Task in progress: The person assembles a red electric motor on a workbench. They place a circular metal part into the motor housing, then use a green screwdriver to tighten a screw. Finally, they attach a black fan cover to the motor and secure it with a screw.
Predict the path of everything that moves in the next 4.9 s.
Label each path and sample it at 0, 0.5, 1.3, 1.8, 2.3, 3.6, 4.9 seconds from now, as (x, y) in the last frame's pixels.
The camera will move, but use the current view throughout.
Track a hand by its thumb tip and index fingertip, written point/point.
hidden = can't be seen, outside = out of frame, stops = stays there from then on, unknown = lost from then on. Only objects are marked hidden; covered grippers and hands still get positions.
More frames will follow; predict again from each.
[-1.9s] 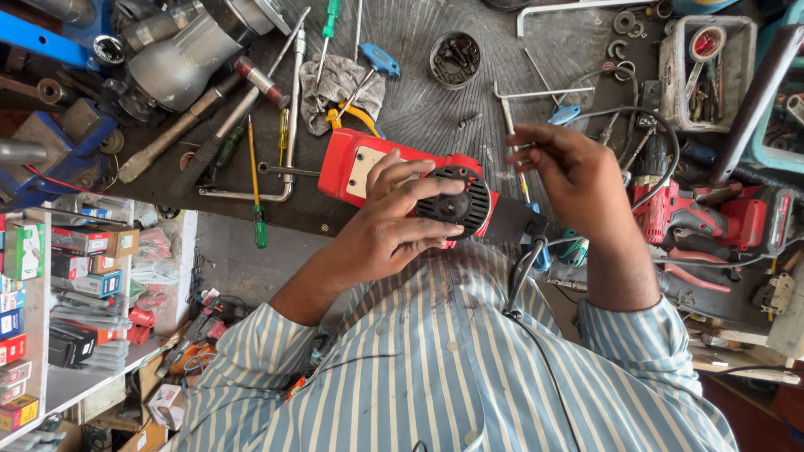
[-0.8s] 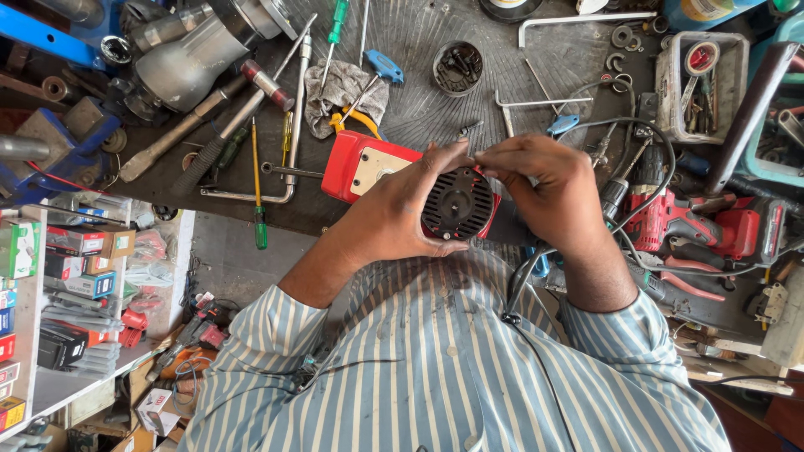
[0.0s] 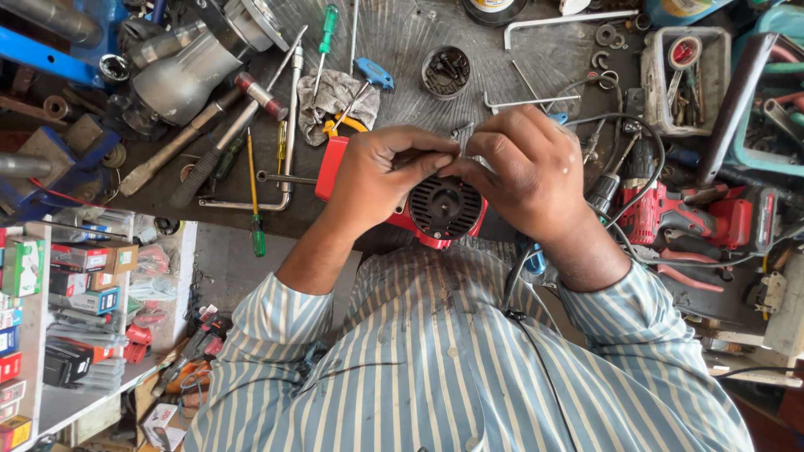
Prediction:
red electric motor with black fan cover: (418, 201) (418, 191) (424, 192) (431, 189) (434, 189) (436, 191) (425, 191)
small metal screw: (456, 156) (404, 142) (435, 166) (429, 151) (451, 169) (468, 168) (456, 171)
left hand: (445, 162)/(450, 144) (396, 140)/(393, 128) (430, 175)/(424, 156) (427, 164)/(413, 156) (448, 180)/(437, 168) (457, 178)/(440, 145) (438, 172)/(447, 143)
right hand: (452, 168)/(477, 144) (461, 259)/(437, 130) (457, 253)/(431, 156) (467, 255)/(427, 153) (464, 246)/(433, 159) (465, 246)/(439, 163) (490, 141)/(488, 105)

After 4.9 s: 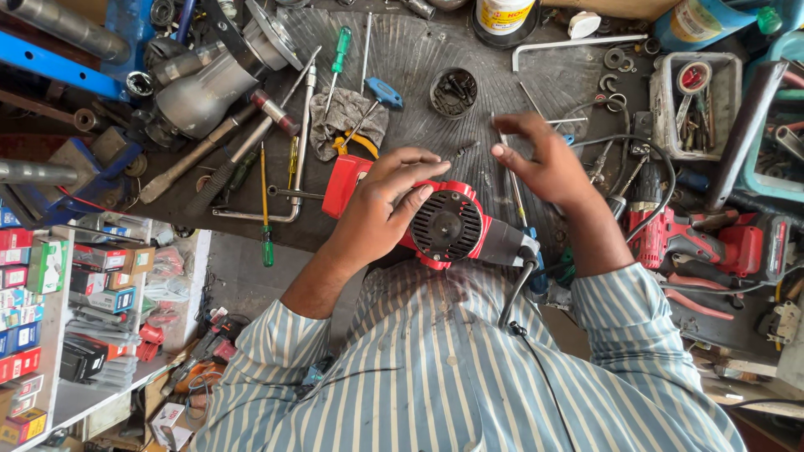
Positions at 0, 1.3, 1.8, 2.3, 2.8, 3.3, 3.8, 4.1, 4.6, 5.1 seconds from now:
red electric motor with black fan cover: (423, 216) (420, 229) (423, 255) (418, 237) (418, 240) (411, 245) (406, 243) (431, 255) (426, 251) (434, 256)
blue T-handle hex key: (543, 117) (567, 148) (538, 156) (418, 200) (428, 210) (424, 240) (431, 245) (429, 237) (471, 238) (462, 249)
left hand: (438, 198)/(447, 170) (450, 200)/(460, 186) (510, 171)/(549, 150) (427, 183)/(420, 156) (437, 193)/(438, 174) (442, 227)/(427, 221) (446, 214)/(481, 184) (466, 225)/(472, 208) (448, 205)/(471, 181) (488, 217)/(507, 176)
right hand: (492, 166)/(492, 129) (564, 164)/(566, 143) (553, 127)/(568, 104) (459, 222)/(448, 196) (460, 219)/(450, 197) (462, 220)/(453, 198) (464, 214)/(454, 191) stops

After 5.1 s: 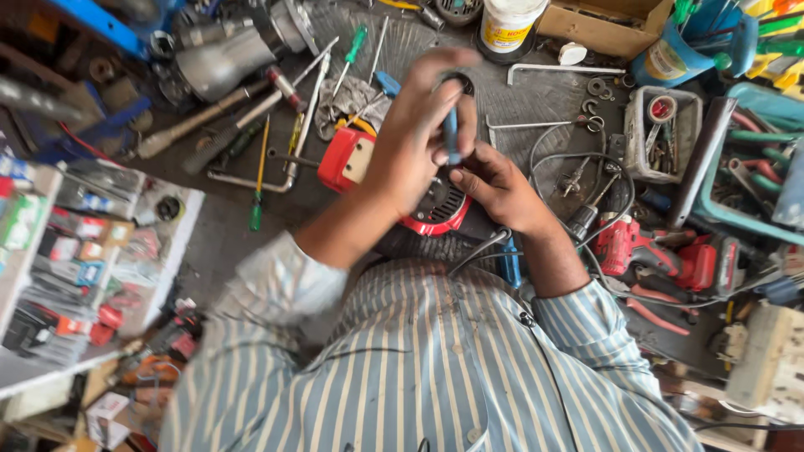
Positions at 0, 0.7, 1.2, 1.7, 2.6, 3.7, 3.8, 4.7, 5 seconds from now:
red electric motor with black fan cover: (421, 201) (430, 193) (425, 194) (438, 189) (442, 185) (437, 186) (433, 185) (443, 186) (495, 181)
left hand: (475, 127)/(494, 98) (454, 144)/(469, 124) (450, 136)/(458, 121) (454, 146)/(488, 90) (469, 120)/(483, 104) (455, 158)/(445, 162) (447, 141)/(451, 157) (462, 112)/(521, 98) (520, 199)/(521, 107)
right hand: (455, 177)/(445, 159) (456, 178)/(445, 158) (457, 175)/(447, 154) (456, 178)/(446, 158) (459, 178)/(447, 161) (458, 180)/(447, 164) (458, 181)/(447, 166) (460, 182)/(452, 170) (501, 172)/(482, 171)

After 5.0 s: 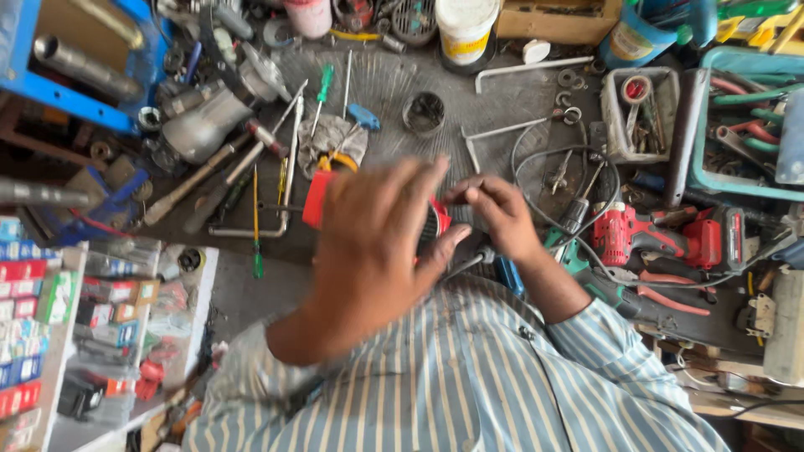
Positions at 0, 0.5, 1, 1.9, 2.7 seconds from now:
red electric motor with black fan cover: (433, 223) (412, 212) (393, 221) (381, 226) (329, 212)
left hand: (463, 236)/(443, 152) (417, 207)/(398, 208) (391, 259)/(462, 199) (349, 190)/(356, 186) (423, 133)/(406, 143)
right hand: (468, 192)/(451, 194) (475, 247)/(464, 211) (452, 254)/(460, 217) (441, 244)/(453, 211) (450, 233)/(455, 210)

